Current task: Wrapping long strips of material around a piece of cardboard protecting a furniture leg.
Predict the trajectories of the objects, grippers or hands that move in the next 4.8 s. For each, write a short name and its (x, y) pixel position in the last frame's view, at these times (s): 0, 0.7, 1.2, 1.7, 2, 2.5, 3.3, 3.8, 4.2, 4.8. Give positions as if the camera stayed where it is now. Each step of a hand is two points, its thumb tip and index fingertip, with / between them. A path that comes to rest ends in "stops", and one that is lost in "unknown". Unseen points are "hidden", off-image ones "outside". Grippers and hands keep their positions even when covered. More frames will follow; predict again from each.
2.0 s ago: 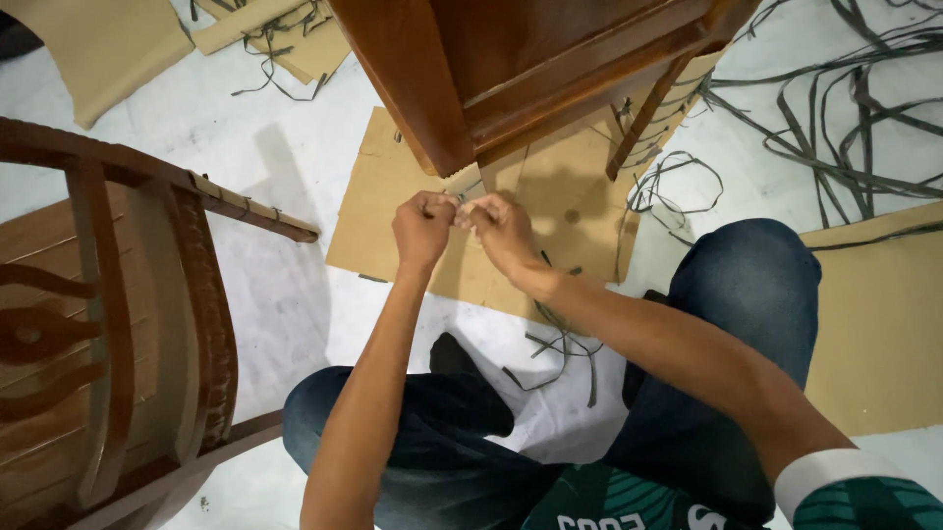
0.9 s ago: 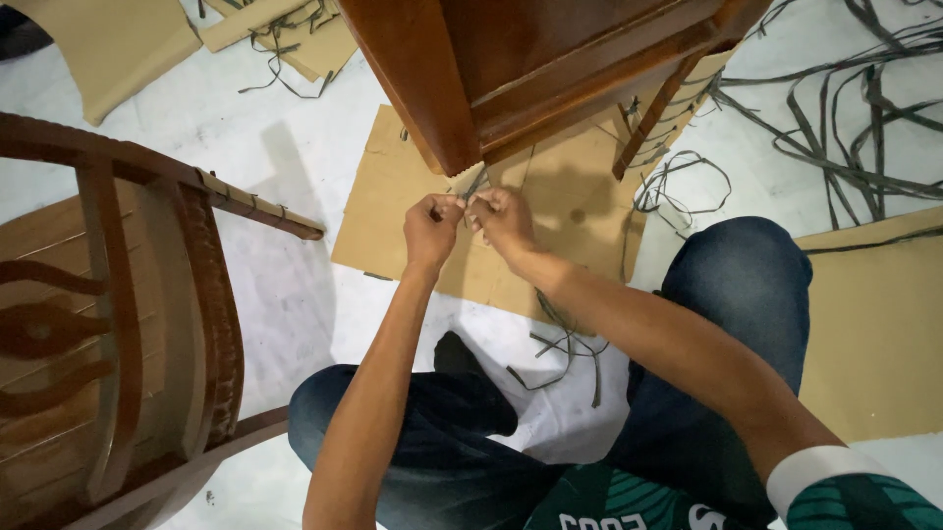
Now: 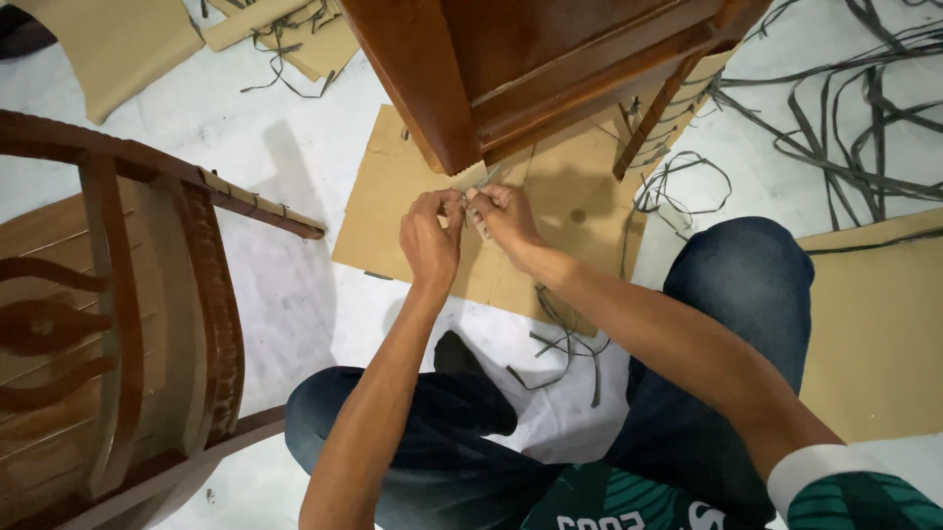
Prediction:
dark grey tying strip: (548, 305) (548, 305) (546, 278) (559, 273) (542, 247) (446, 181) (455, 211) (476, 223) (467, 228) (468, 217)
left hand: (458, 207)/(457, 203) (439, 200)/(441, 196) (461, 226)/(453, 215) (462, 223)/(455, 212) (441, 204)/(439, 191) (447, 195)/(442, 175) (450, 229)/(450, 235) (447, 240)/(448, 242) (456, 247)/(455, 252) (462, 229)/(465, 233)
right hand: (472, 193)/(468, 203) (486, 190)/(484, 201) (559, 255)/(560, 259) (575, 293)/(585, 277) (562, 248)/(567, 249) (494, 159)/(495, 165) (500, 207)/(496, 195) (493, 221)/(493, 218) (486, 218)/(488, 222) (477, 223)/(463, 219)

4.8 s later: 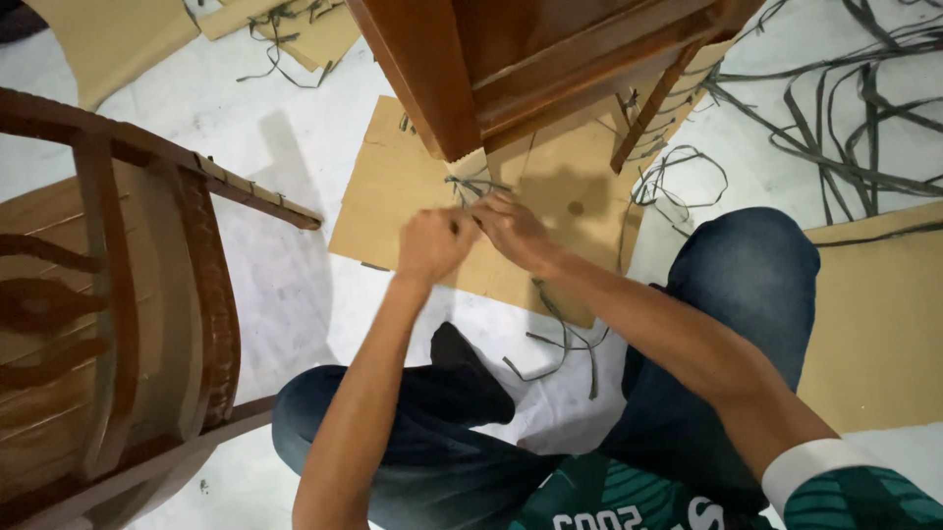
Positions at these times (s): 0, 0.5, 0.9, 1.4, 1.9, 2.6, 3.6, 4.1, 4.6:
left hand: (464, 223)/(467, 226) (468, 219)/(461, 212) (467, 207)/(468, 210) (442, 206)/(446, 207) (430, 190)/(428, 193) (439, 192)/(438, 193) (466, 206)/(467, 201) (470, 207)/(471, 205) (471, 208)/(472, 210)
right hand: (479, 217)/(465, 212) (486, 213)/(478, 213) (474, 215)/(474, 217) (503, 211)/(501, 210) (514, 202)/(515, 207) (493, 202)/(488, 202) (477, 211)/(474, 212) (472, 221)/(471, 227) (474, 216)/(475, 220)

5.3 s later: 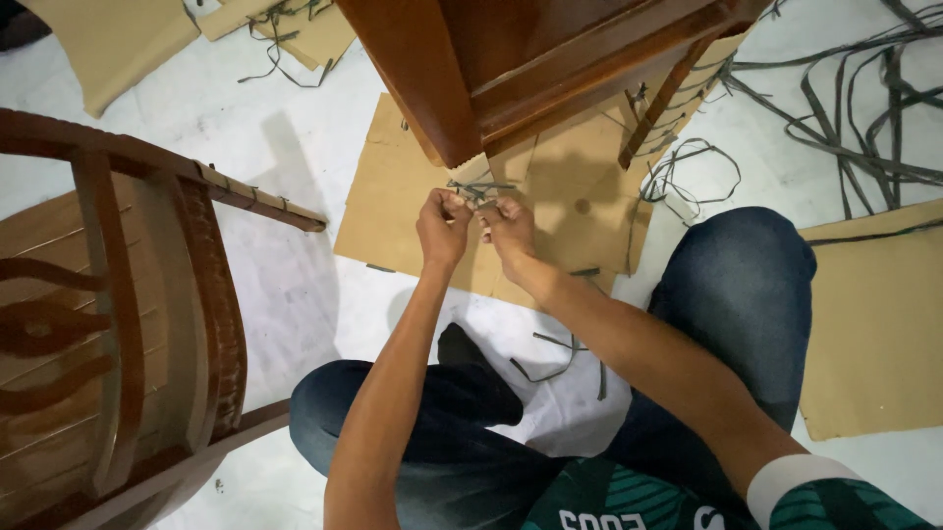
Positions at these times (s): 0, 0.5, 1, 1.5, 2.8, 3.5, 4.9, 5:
dark grey tying strip: (603, 378) (603, 378) (603, 378) (603, 378) (603, 378) (531, 265) (446, 198) (447, 200)
dark grey tying strip: (554, 375) (554, 375) (554, 375) (554, 375) (554, 375) (533, 329) (502, 278) (502, 278)
left hand: (466, 208)/(460, 204) (467, 212)/(469, 207) (455, 205)/(453, 199) (452, 205)/(450, 200) (450, 215)/(447, 200) (451, 214)/(446, 199) (437, 223)/(448, 221) (439, 229)/(448, 228)
right hand: (480, 211)/(483, 206) (478, 204)/(476, 208) (488, 201)/(482, 206) (493, 202)/(488, 203) (556, 310)/(569, 296) (550, 277)/(551, 273) (510, 178)/(519, 189) (523, 188)/(523, 186)

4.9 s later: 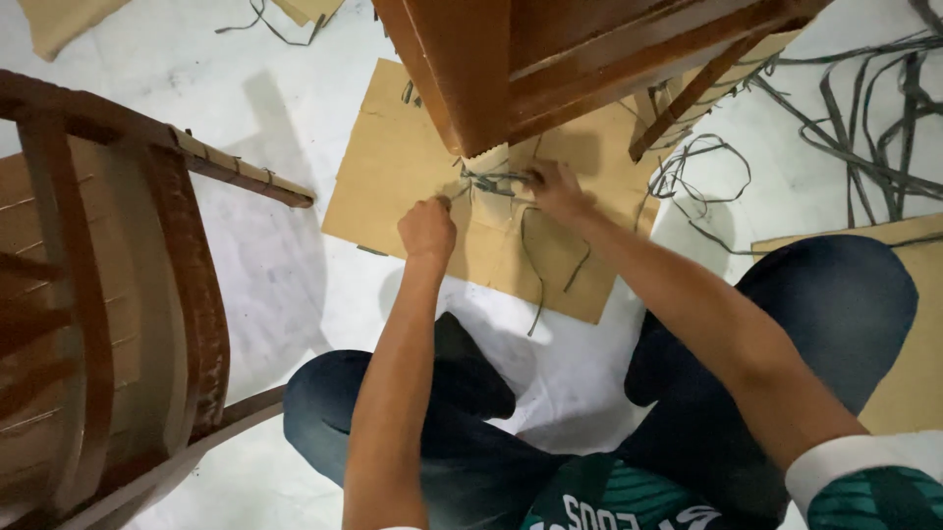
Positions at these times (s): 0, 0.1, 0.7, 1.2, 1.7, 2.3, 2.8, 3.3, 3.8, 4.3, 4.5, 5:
dark grey tying strip: (466, 193) (466, 195) (496, 237) (486, 222) (486, 222) (493, 218) (493, 215) (492, 208) (493, 197) (504, 195) (498, 192) (493, 194)
left hand: (439, 213)/(450, 211) (441, 219)/(450, 219) (458, 235)/(466, 235) (470, 250)/(477, 251) (495, 247)/(493, 250) (484, 222)/(488, 207) (489, 215)/(481, 217) (482, 217)/(483, 221) (445, 198)/(450, 200) stops
right hand: (520, 171)/(528, 182) (532, 181)/(532, 179) (513, 217)/(503, 210) (494, 217)/(487, 208) (492, 219)/(482, 215) (491, 219)/(493, 220) (495, 213)/(498, 211) (501, 215)/(503, 215) (517, 209)/(520, 211) (532, 200)/(537, 195) (510, 205)/(519, 193) (509, 202)/(505, 205)

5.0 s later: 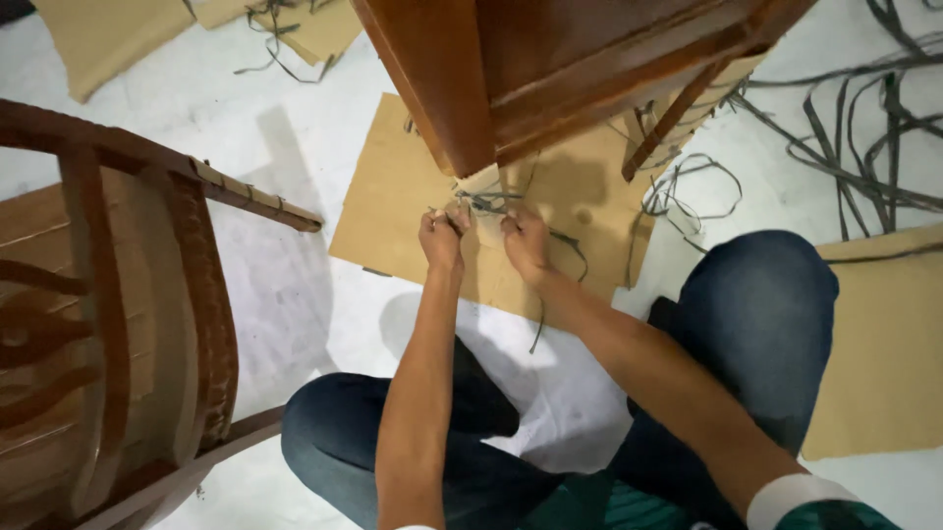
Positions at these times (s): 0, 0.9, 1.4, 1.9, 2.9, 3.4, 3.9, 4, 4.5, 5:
dark grey tying strip: (488, 212) (487, 223) (490, 224) (489, 221) (489, 224) (487, 232) stops
dark grey tying strip: (569, 241) (569, 241) (569, 241) (569, 241) (569, 241) (569, 241) (569, 241) (569, 241) (596, 236) (549, 330)
dark grey tying strip: hidden hidden hidden hidden hidden (572, 249) (572, 249) (572, 249) (590, 248) (539, 295)
left hand: (438, 213)/(444, 214) (480, 225)/(481, 227) (485, 227)/(486, 234) (482, 229)/(473, 225) (467, 231)/(466, 227) (474, 245)/(464, 240) (530, 311)/(523, 296) (536, 309)/(531, 292) (554, 318)/(544, 304) (518, 326)/(513, 323)
right hand: (506, 219)/(502, 222) (485, 237)/(488, 240) (495, 225)/(494, 230) (498, 222)/(491, 229) (504, 219)/(498, 230) (546, 272)/(550, 273) (559, 314)/(562, 296) (564, 306)/(566, 286) (590, 291)/(597, 279) (535, 314)/(534, 304)

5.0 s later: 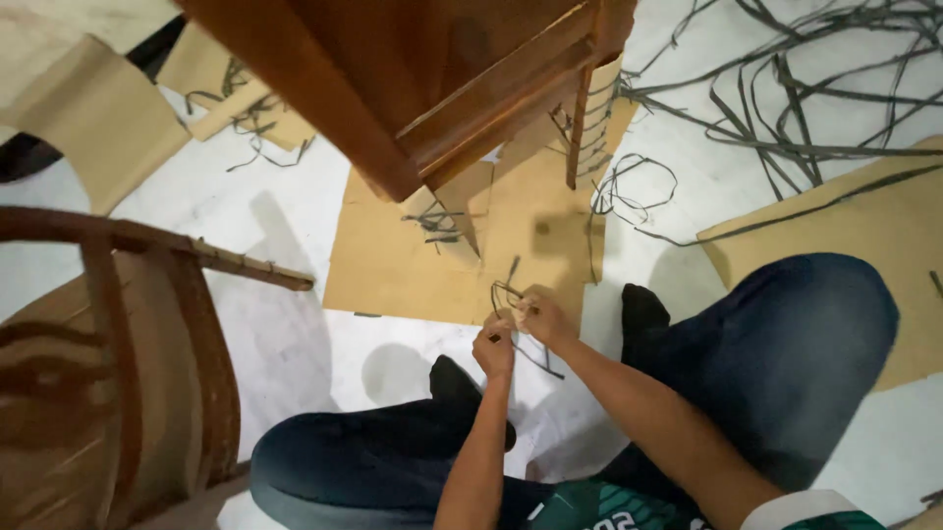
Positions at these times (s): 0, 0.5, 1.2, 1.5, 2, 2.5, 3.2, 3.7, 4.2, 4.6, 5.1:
dark grey tying strip: (510, 306) (507, 354) (503, 354) (501, 332) (421, 355) (434, 354) stops
dark grey tying strip: (514, 289) (517, 321) (510, 323) (519, 309) (518, 310) (493, 205) (467, 248) (430, 257) (450, 269) stops
left hand: (506, 325)/(503, 324) (516, 338)/(507, 338) (427, 493)/(420, 503) (403, 480)/(398, 497) (412, 284)/(408, 288) (461, 204)/(457, 188) (444, 273)/(445, 271) (451, 285)/(457, 284) (466, 296)/(469, 297) (476, 292)/(477, 290) (465, 278)/(463, 268)
right hand: (522, 313)/(520, 304) (520, 323)/(518, 331) (516, 329)/(512, 333) (534, 307)/(526, 309) (558, 293)/(557, 281) (508, 169)/(511, 173) (509, 257)/(511, 251) (488, 280)/(487, 277) (470, 276)/(467, 272) (469, 278)/(464, 277) (466, 277)/(467, 282)

